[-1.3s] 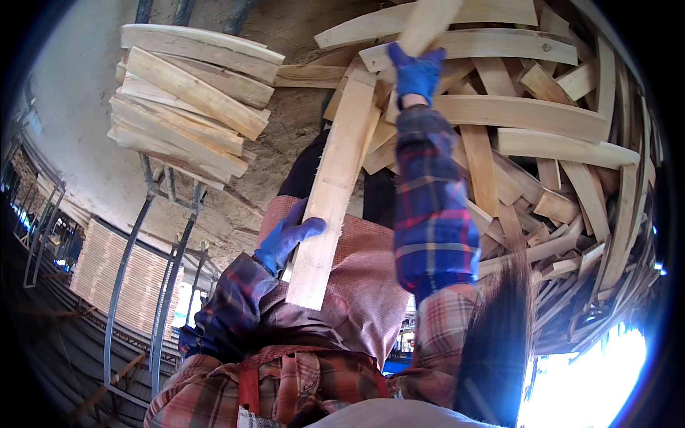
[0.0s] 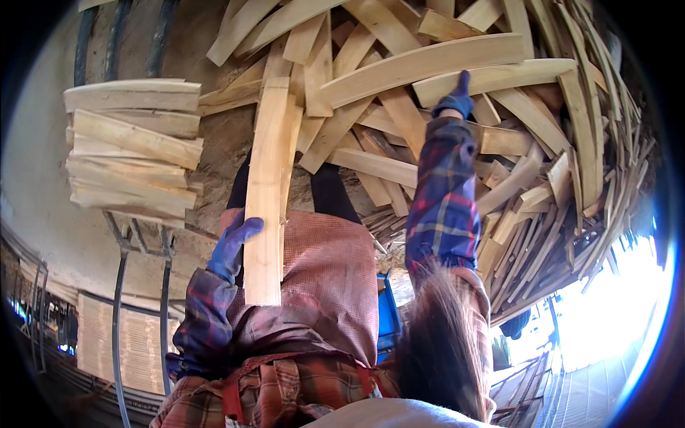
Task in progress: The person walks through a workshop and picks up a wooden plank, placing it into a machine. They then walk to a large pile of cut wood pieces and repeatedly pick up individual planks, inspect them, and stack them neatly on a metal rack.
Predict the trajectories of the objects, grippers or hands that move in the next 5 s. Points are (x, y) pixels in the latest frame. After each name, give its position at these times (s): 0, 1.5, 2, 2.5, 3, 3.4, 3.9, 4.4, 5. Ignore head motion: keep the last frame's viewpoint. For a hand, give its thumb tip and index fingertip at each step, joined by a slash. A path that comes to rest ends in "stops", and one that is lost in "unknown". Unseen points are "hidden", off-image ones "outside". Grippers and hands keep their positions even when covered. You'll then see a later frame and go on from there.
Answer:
bundle of pale wooden planks: (270, 187) (267, 182) (241, 234) hidden hidden hidden hidden hidden hidden
cream wooden plank: (495, 79) (264, 195) (249, 310) hidden hidden hidden hidden hidden hidden
pale plank with a dark knot: (244, 24) (244, 24) (244, 24) (244, 24) (244, 24) (244, 24) (244, 24) (244, 24) (283, 2)
smooth pale wooden plank: (294, 18) (294, 18) (294, 18) (294, 18) (294, 18) (294, 18) (294, 18) (294, 18) (308, 3)
left hand: (260, 222)/(266, 211) (262, 202)/(277, 197) (235, 271)/(263, 239) unknown
right hand: (464, 77)/(463, 83) (283, 193)/(266, 190) (270, 248)/(235, 243) (654, 209)/(649, 161) unknown

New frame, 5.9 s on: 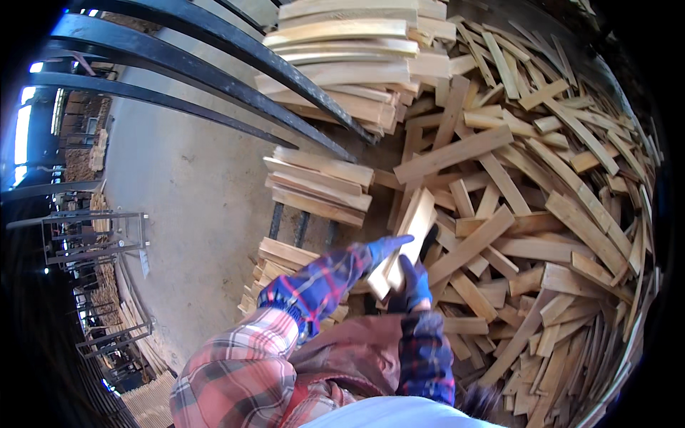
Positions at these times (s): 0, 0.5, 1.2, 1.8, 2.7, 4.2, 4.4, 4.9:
pale plank with a dark knot: (405, 241) (420, 254) hidden hidden hidden hidden hidden hidden
smooth pale wooden plank: (412, 244) (425, 260) hidden hidden hidden hidden hidden hidden
light straight-grained plank: hidden hidden hidden hidden hidden (441, 372) (429, 357) (468, 340)
left hand: (410, 242)/(411, 246) (421, 258)/(424, 256) outside (337, 301)/(336, 273) (342, 323)/(342, 321) (425, 401)/(429, 398) (407, 400)/(411, 388) (444, 388)/(444, 374)
right hand: (405, 259)/(400, 253) (416, 277)/(419, 263) (464, 340)/(459, 342) (446, 356)/(440, 361) (432, 409)/(429, 404) (456, 377)/(449, 368) (522, 315)/(511, 307) (530, 316)/(523, 314)

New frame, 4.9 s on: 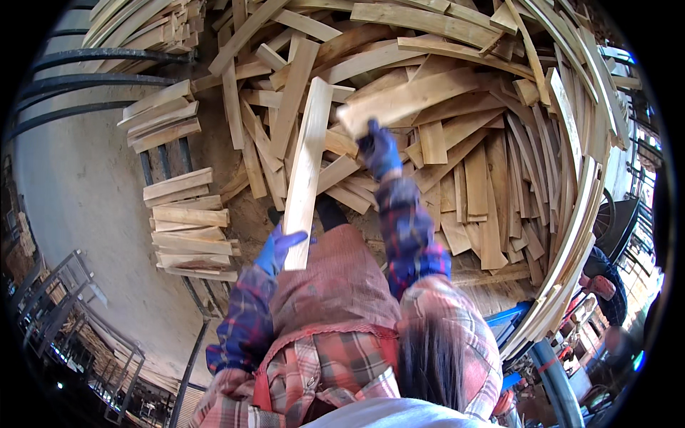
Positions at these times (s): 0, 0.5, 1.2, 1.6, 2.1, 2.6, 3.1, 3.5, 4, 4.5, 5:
light straight-grained plank: (307, 171) (291, 210) (239, 182) hidden hidden hidden hidden hidden hidden hidden hidden
wide tan wooden plank: (409, 97) (371, 174) (244, 178) hidden hidden hidden hidden hidden hidden hidden hidden
pale plank with swirled grain: (420, 92) (420, 92) (420, 92) (420, 92) (428, 82) (405, 145) (399, 209) (319, 187) (207, 195) (188, 212) (188, 212)
golden brown wooden plank: (466, 53) (466, 53) (466, 53) (466, 53) (466, 53) (466, 53) (444, 91) (386, 183) (208, 154) (165, 149) (165, 149)
left hand: (304, 236)/(305, 221) (306, 239)/(307, 233) (254, 215)/(262, 209) (186, 23)/(207, 22) (304, 208)/(306, 207) (395, 179)/(393, 166) (403, 195)/(399, 184) (302, 213)/(306, 204) (180, 222)/(185, 215) (234, 222)/(245, 219) (304, 206)/(306, 204)
right hand: (378, 120)/(370, 123) (368, 239)/(367, 234) (252, 164)/(252, 152) (408, 205)/(407, 198) (392, 93)/(430, 87) (374, 195)/(399, 177) (419, 75)/(450, 91) (387, 201)/(386, 193) (178, 170)/(190, 161) (329, 209)/(330, 209) (413, 120)/(398, 123)

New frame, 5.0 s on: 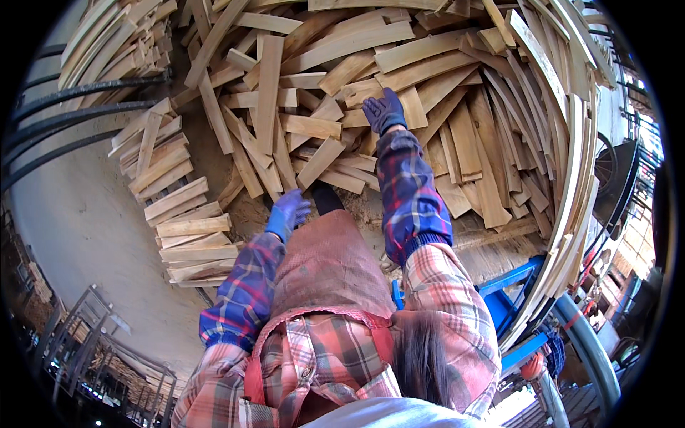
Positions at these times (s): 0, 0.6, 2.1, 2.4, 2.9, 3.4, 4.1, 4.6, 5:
light yellow wooden plank: (409, 104) (400, 85) (280, 192) (257, 168) hidden hidden hidden hidden hidden
tan wooden plank: (428, 70) (428, 70) (304, 169) (255, 175) hidden hidden hidden hidden hidden
yellow grained wooden plank: hidden hidden (430, 101) (430, 101) (430, 101) (428, 98) (335, 138) (279, 163) (268, 205)
mottled brown wooden plank: hidden hidden hidden hidden hidden hidden (430, 82) (388, 137) (286, 195)
left hand: (298, 193)/(301, 192) (398, 115)/(384, 98) (282, 186)/(302, 194) (287, 185)/(288, 176) (106, 46)/(132, 45) (298, 179)/(300, 179) (311, 191)/(320, 188) (287, 204)/(295, 201) (274, 230)/(286, 221)
right hand: (389, 90)/(376, 97) (415, 123)/(406, 123) (342, 223)/(334, 211) (272, 246)/(287, 218) (322, 241)/(331, 229) (390, 123)/(388, 130) (379, 122)/(377, 123) (363, 158)/(366, 156) (261, 253)/(275, 227)

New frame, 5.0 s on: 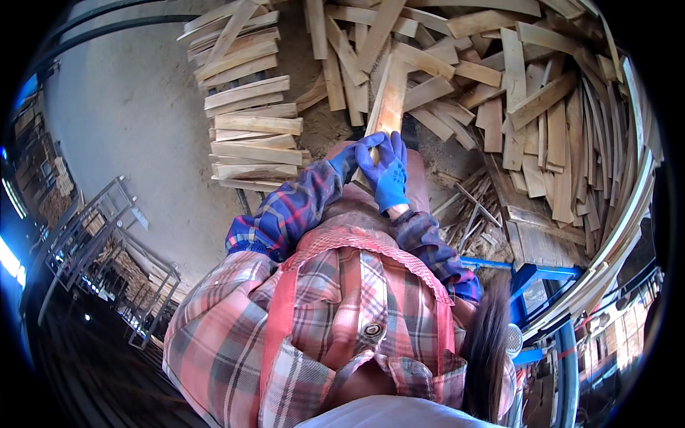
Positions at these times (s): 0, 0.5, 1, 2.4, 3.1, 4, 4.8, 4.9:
yellow grained wooden plank: (380, 112) (246, 130) (328, 130) (505, 106) (474, 70) (459, 83) hidden hidden
mottled brown wooden plank: (390, 112) (263, 101) (225, 53) stops
brown wooden plank: (544, 100) (544, 100) (544, 100) (476, 112) (451, 77) (445, 80) hidden hidden
whitish wooden plank: (515, 75) (515, 75) (515, 75) (520, 104) (476, 81) (469, 69) hidden hidden
beige wooden plank: hidden hidden hidden (539, 95) (539, 95) (503, 151) (444, 95) (409, 78)
left hand: (371, 141)/(381, 138) (245, 123)/(274, 112) (330, 132)/(347, 136) (465, 137)/(461, 132) (460, 112)/(441, 100) (439, 94)/(434, 97) outside (377, 77)/(383, 81)
right hand: (359, 158)/(381, 136) (373, 152)/(386, 139) (458, 135)/(456, 132) (498, 135)/(518, 132) (468, 112)/(465, 107) (491, 183)/(464, 171) (435, 151)/(422, 145) (402, 149)/(401, 136)

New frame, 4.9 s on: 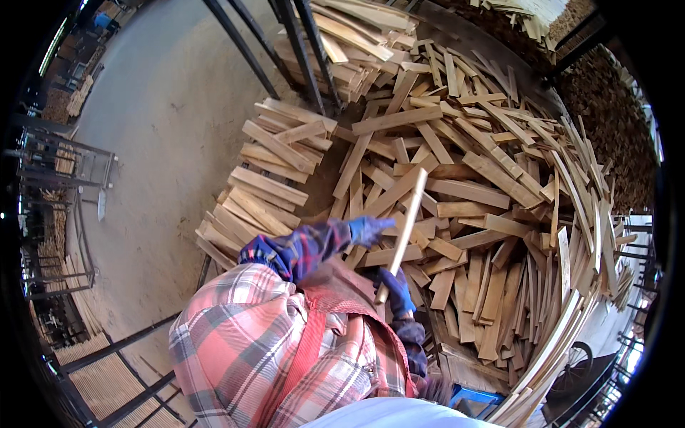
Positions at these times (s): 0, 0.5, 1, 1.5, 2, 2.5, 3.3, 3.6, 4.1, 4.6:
beige wooden plank: (402, 235) (304, 139) (296, 129) (296, 129) (296, 129) (296, 129) (296, 129) (296, 129) hidden hidden
light tan wooden plank: hidden hidden hidden (495, 295) (493, 287) (473, 296) (434, 274) (406, 239) (356, 30) hidden
honey-colored wooden plank: hidden hidden hidden hidden hidden hidden (472, 306) (417, 242) (371, 30) hidden
left hand: (390, 225)/(391, 229) (321, 155)/(321, 158) (372, 258)/(369, 260) (326, 243)/(320, 248) (386, 273)/(379, 275) (461, 309)/(455, 307) (428, 278)/(427, 292) (405, 253)/(412, 260) (367, 35)/(383, 39) (412, 230)/(415, 228)
right hand: (385, 274)/(385, 268) (361, 283)/(380, 273) (389, 291)/(394, 289) (472, 301)/(480, 308) (480, 304)/(483, 311) (449, 319)/(451, 322) (473, 333)/(460, 318) (394, 272)/(411, 263) (379, 148)/(406, 114) (396, 315)/(401, 312)

